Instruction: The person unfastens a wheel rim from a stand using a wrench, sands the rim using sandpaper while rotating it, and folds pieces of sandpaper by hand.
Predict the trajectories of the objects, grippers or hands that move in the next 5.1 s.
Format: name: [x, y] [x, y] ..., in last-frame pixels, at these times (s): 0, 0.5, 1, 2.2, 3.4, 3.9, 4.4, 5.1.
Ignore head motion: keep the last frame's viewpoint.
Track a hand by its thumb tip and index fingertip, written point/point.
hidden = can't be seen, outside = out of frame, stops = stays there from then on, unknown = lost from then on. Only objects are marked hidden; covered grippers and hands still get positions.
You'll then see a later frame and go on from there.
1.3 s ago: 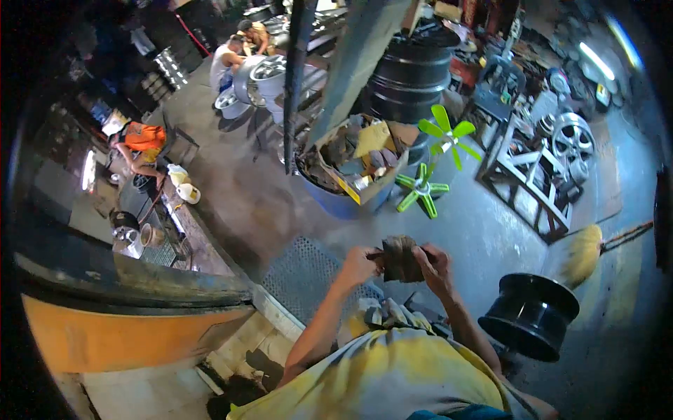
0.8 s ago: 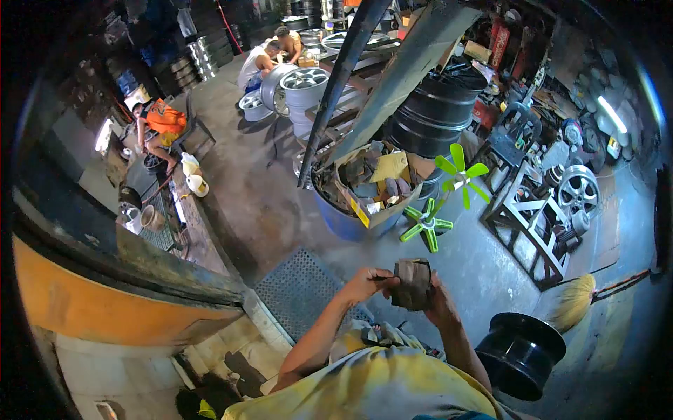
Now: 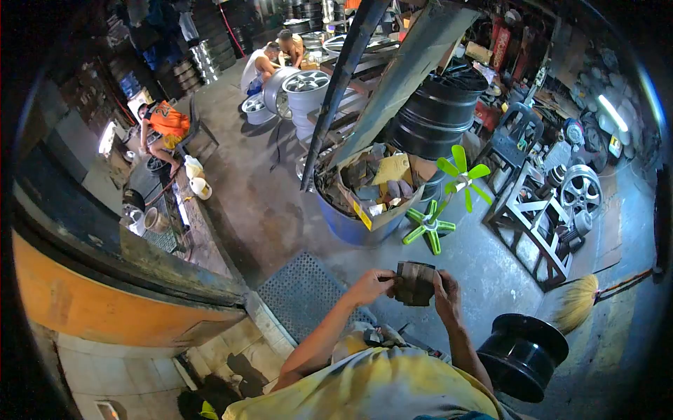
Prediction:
dark sandpaper sheet: [414, 283] [433, 259] [406, 275] [414, 274] [429, 275] [463, 269] [504, 296] [510, 328]
brown worn sandpaper piece: hidden [391, 254] [382, 280] [390, 279] hidden hidden [484, 285] hidden
left hand: [394, 280]/[399, 280] [379, 255]/[379, 262] [392, 272]/[390, 279] [398, 265]/[399, 277] [416, 275]/[417, 284] [453, 276]/[451, 279] [497, 290]/[496, 281] [507, 323]/[517, 305]
right hand: [438, 270]/[431, 276] [454, 240]/[453, 244] [423, 253]/[426, 251] [427, 268]/[433, 269] [433, 264]/[440, 265] [478, 281]/[474, 271] [510, 307]/[508, 298] [515, 330]/[511, 325]

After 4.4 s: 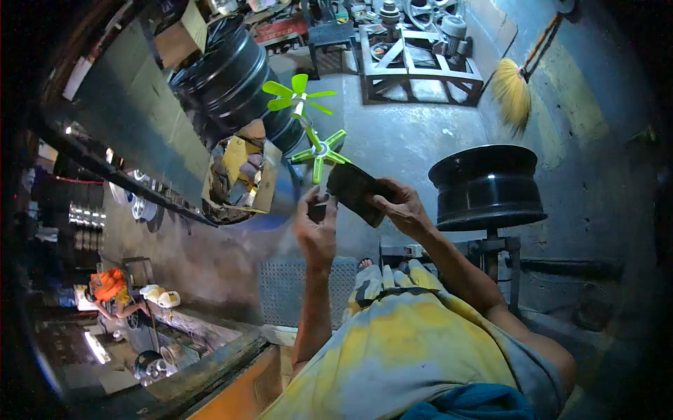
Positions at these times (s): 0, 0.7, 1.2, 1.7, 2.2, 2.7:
dark sandpaper sheet: [357, 191] [397, 214] [397, 203] [370, 213] [348, 226] [332, 224]
left hand: [336, 198]/[330, 190] [387, 213]/[381, 188] [371, 204]/[366, 195] [350, 214]/[353, 205] [328, 220]/[328, 202] [307, 225]/[293, 213]
right hand: [373, 196]/[368, 187] [406, 211]/[399, 208] [401, 211]/[395, 194] [374, 222]/[366, 199] [337, 231]/[335, 200] [328, 229]/[336, 219]

